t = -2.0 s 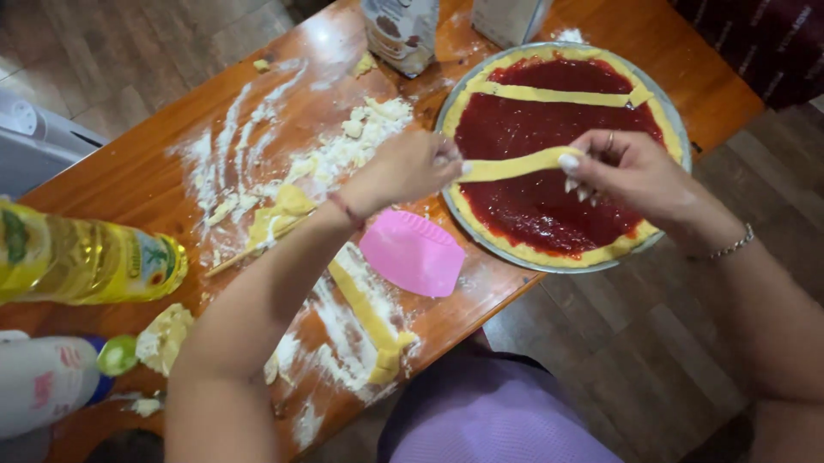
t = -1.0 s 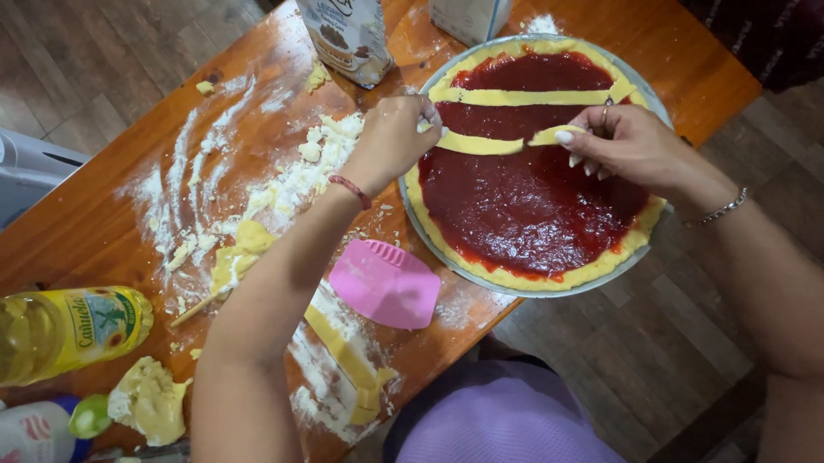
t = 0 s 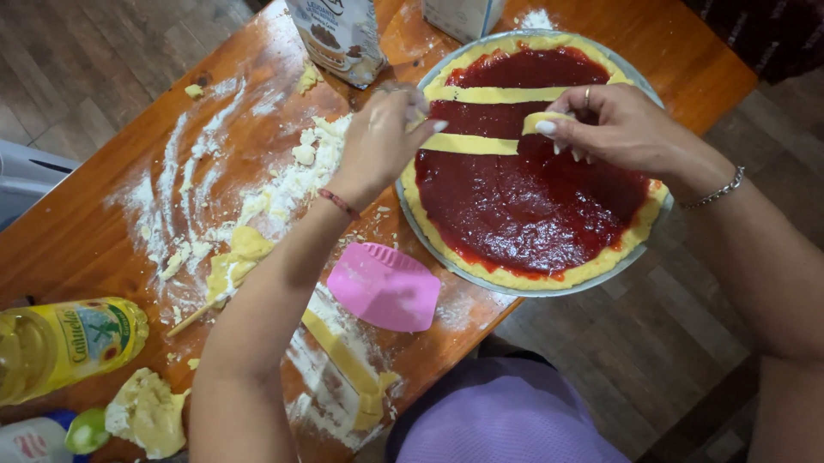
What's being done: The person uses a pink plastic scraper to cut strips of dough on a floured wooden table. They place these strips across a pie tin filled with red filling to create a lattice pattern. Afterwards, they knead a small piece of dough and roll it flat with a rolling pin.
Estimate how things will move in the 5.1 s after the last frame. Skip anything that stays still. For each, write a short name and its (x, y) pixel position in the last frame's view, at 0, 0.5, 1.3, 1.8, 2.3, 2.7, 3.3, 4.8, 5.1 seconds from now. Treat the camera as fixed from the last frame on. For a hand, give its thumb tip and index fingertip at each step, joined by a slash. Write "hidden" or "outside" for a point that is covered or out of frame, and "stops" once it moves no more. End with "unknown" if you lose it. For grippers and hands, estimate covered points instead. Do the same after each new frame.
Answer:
pink plastic scraper: (384, 287) (384, 287) (384, 287) (384, 287) (384, 287) (384, 287) (384, 287) (346, 296) (358, 294)
long yellow dough strip: (492, 145) (536, 137) (542, 139) (545, 138) (548, 138) (559, 135) (560, 135) (346, 317) (346, 317)
left hand: (440, 124)/(427, 118) (523, 143)/(519, 147) (520, 139)/(508, 136) (511, 138)/(499, 145) (509, 137)/(503, 145) (531, 135)/(512, 144) (523, 136)/(507, 146) (266, 363)/(262, 359) (276, 353)/(273, 347)
right hand: (541, 127)/(549, 139) (548, 135)/(545, 139) (548, 137)/(551, 127) (557, 140)/(556, 131) (559, 142)/(560, 136) (572, 133)/(561, 128) (585, 144)/(590, 128) (354, 317)/(339, 290) (362, 307)/(354, 254)

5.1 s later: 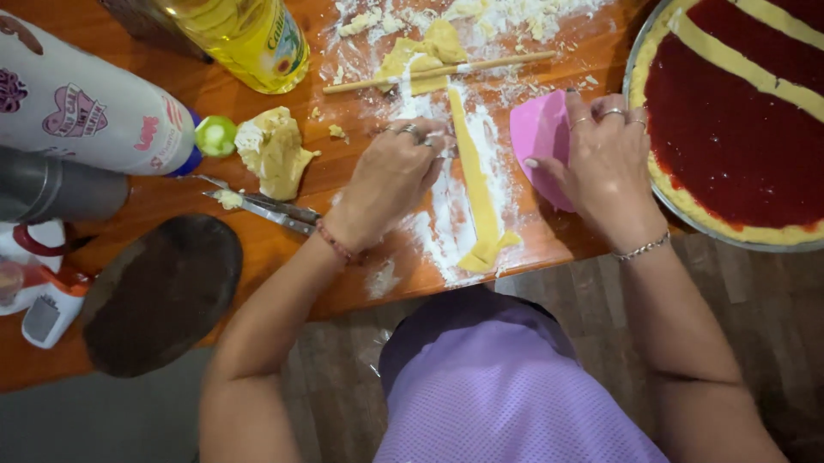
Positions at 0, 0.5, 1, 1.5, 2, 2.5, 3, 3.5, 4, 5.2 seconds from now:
pink plastic scraper: (543, 144) (546, 152) (535, 124) (539, 123) (537, 122) (537, 122) (537, 122) (531, 110) (575, 116) (575, 116)
piece of yellow dough: (475, 188) (475, 188) (478, 196) (478, 192) (476, 198) (460, 215) (441, 155) (334, 159) (333, 194) (358, 205)
left hand: (444, 155)/(445, 148) (445, 130)/(455, 123) (452, 126)/(450, 111) (456, 116)/(460, 111) (461, 133)/(474, 139) (448, 204)/(459, 192) (422, 149)/(433, 134) (329, 140)/(340, 134) (324, 175)/(332, 182) (329, 179)/(345, 170)
right hand: (541, 159)/(574, 98) (531, 168)/(574, 115) (525, 113)/(564, 71) (529, 110)/(570, 68) (488, 249)/(488, 178) (466, 226)/(467, 193) (437, 170)/(443, 145) (500, 164)/(496, 134) (429, 204)/(439, 149) (477, 230)/(467, 188)

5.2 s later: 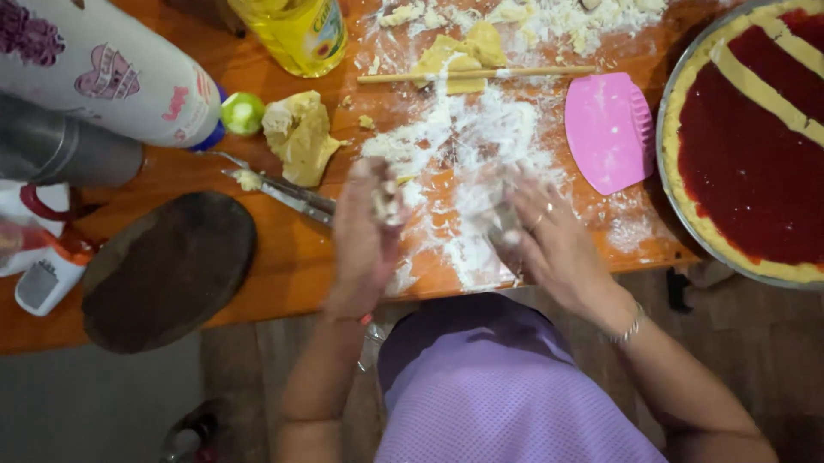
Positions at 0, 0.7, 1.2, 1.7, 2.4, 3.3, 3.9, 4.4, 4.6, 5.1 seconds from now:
piece of yellow dough: (385, 199) hidden hidden hidden hidden (318, 119) (350, 126) (405, 148) (400, 169) (439, 169)
rough lump of yellow dough: (300, 136) (300, 136) (300, 136) (300, 136) (286, 120) (290, 110) (294, 121) stops
left hand: (365, 170)/(381, 163) (437, 194)/(443, 135) (435, 167)/(460, 145) (332, 210)/(363, 256) (261, 212)/(264, 205) (314, 129)/(296, 127) (308, 100)/(337, 81) (321, 128)/(380, 87) (313, 117)/(378, 77) (339, 129)/(375, 61)
right hand: (507, 238)/(500, 195) (436, 187)/(412, 144) (444, 210)/(410, 115) (423, 115)/(417, 97) (277, 191)/(264, 178) (328, 140)/(303, 105) (339, 147)/(332, 91) (385, 151)/(360, 112) (405, 213)/(363, 118) (487, 142)/(447, 96)

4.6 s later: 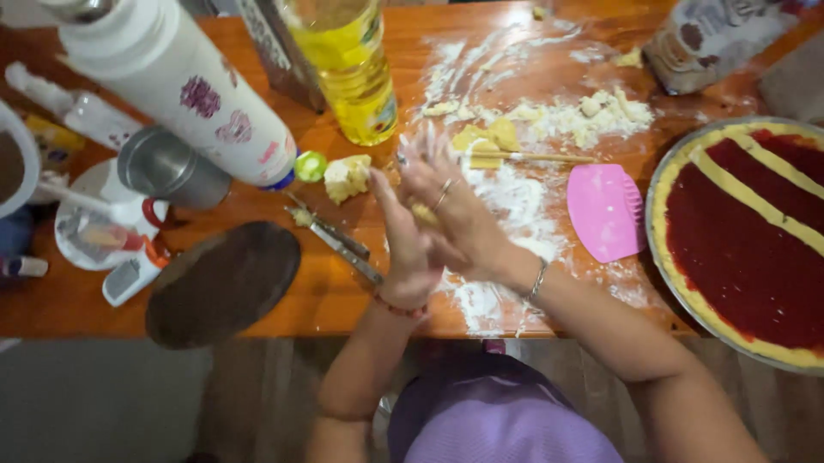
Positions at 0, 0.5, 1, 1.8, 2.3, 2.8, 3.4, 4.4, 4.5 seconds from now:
piece of yellow dough: (425, 212) (455, 215) (487, 230) (468, 233) (486, 241) (455, 250) (500, 238) (506, 242) (497, 228)
left hand: (366, 170)/(417, 148) (385, 177)/(417, 136) (412, 182)/(463, 159) (403, 202)/(447, 162) (422, 203)/(476, 185) (389, 203)/(449, 165) (445, 204)/(486, 172) (467, 216)/(501, 161) (456, 199)/(499, 161)
right hand: (425, 238)/(403, 171) (491, 196)/(466, 164) (536, 220)/(472, 188) (507, 210)/(468, 165) (461, 255)/(479, 228) (464, 236)/(445, 195) (476, 244)/(466, 182) (517, 220)/(490, 156) (504, 206)/(482, 170)

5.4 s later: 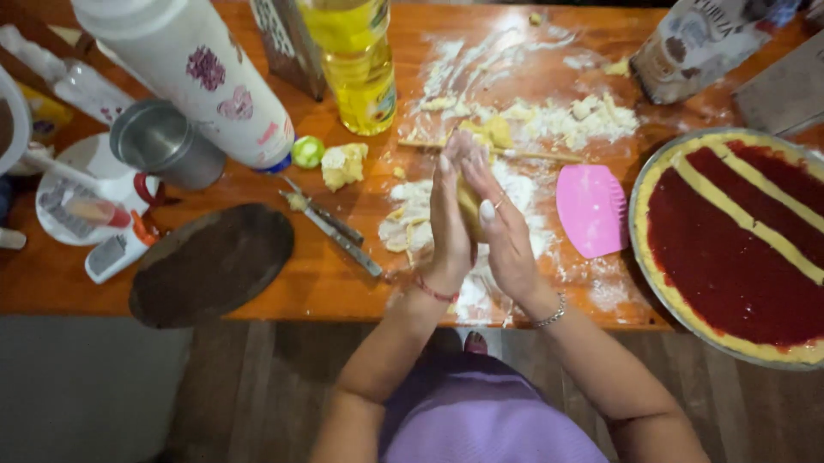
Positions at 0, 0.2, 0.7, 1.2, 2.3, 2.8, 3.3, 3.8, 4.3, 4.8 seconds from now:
pink plastic scraper: (592, 210) (592, 210) (592, 210) (592, 210) (592, 210) (592, 210) (592, 210) (592, 210) (592, 210) (571, 196)
piece of yellow dough: (470, 210) (493, 196) (508, 189) (486, 221) (494, 186) (487, 200) (496, 205) (493, 216) (491, 224) (499, 224)
left hand: (443, 160)/(460, 137) (463, 181)/(477, 145) (473, 175)/(484, 126) (414, 150)/(484, 131) (465, 157)/(461, 106) (439, 159)/(482, 133) (433, 167)/(461, 111) (418, 161)/(468, 128) (480, 198)/(459, 176) (500, 256)/(496, 213)
right hand: (485, 197)/(465, 164) (503, 143)/(484, 117) (516, 147)/(491, 128) (525, 180)/(501, 172) (516, 175)/(484, 149) (519, 162)/(504, 136) (507, 185)/(494, 138) (478, 194)/(456, 155) (537, 161)/(515, 151) (560, 189)/(576, 169)

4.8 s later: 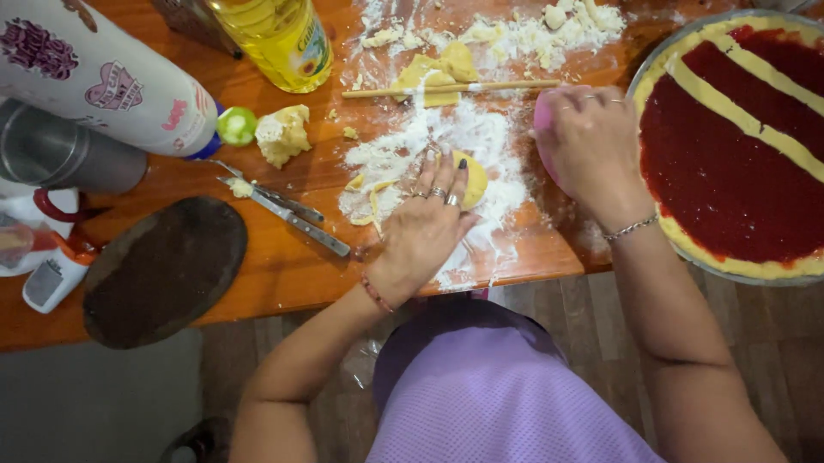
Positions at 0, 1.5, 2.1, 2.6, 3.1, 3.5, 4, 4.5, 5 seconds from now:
pink plastic scraper: (546, 135) (572, 130) stops
thin wooden rolling stick: (456, 87) (419, 56) (453, 188) (450, 164) (454, 175) (457, 199) (456, 196) (451, 165) (448, 155)
flat floury dough scrap: (426, 80) (440, 71) (415, 76) stops
left hand: (475, 215)/(464, 167) (442, 84)/(446, 83) (419, 177)/(417, 134) (445, 196)/(423, 144) (454, 222)/(433, 166) (460, 275)/(438, 204) (456, 277)/(433, 206) (447, 248)/(421, 181) (451, 219)/(424, 151)
right hand: (534, 127)/(551, 99) (509, 106)/(512, 111) (521, 205)/(514, 197) (505, 165)/(490, 142) (483, 215)/(499, 157) (492, 251)/(504, 193) (488, 250)/(498, 191) (486, 227)/(493, 165) (479, 209)/(489, 149)

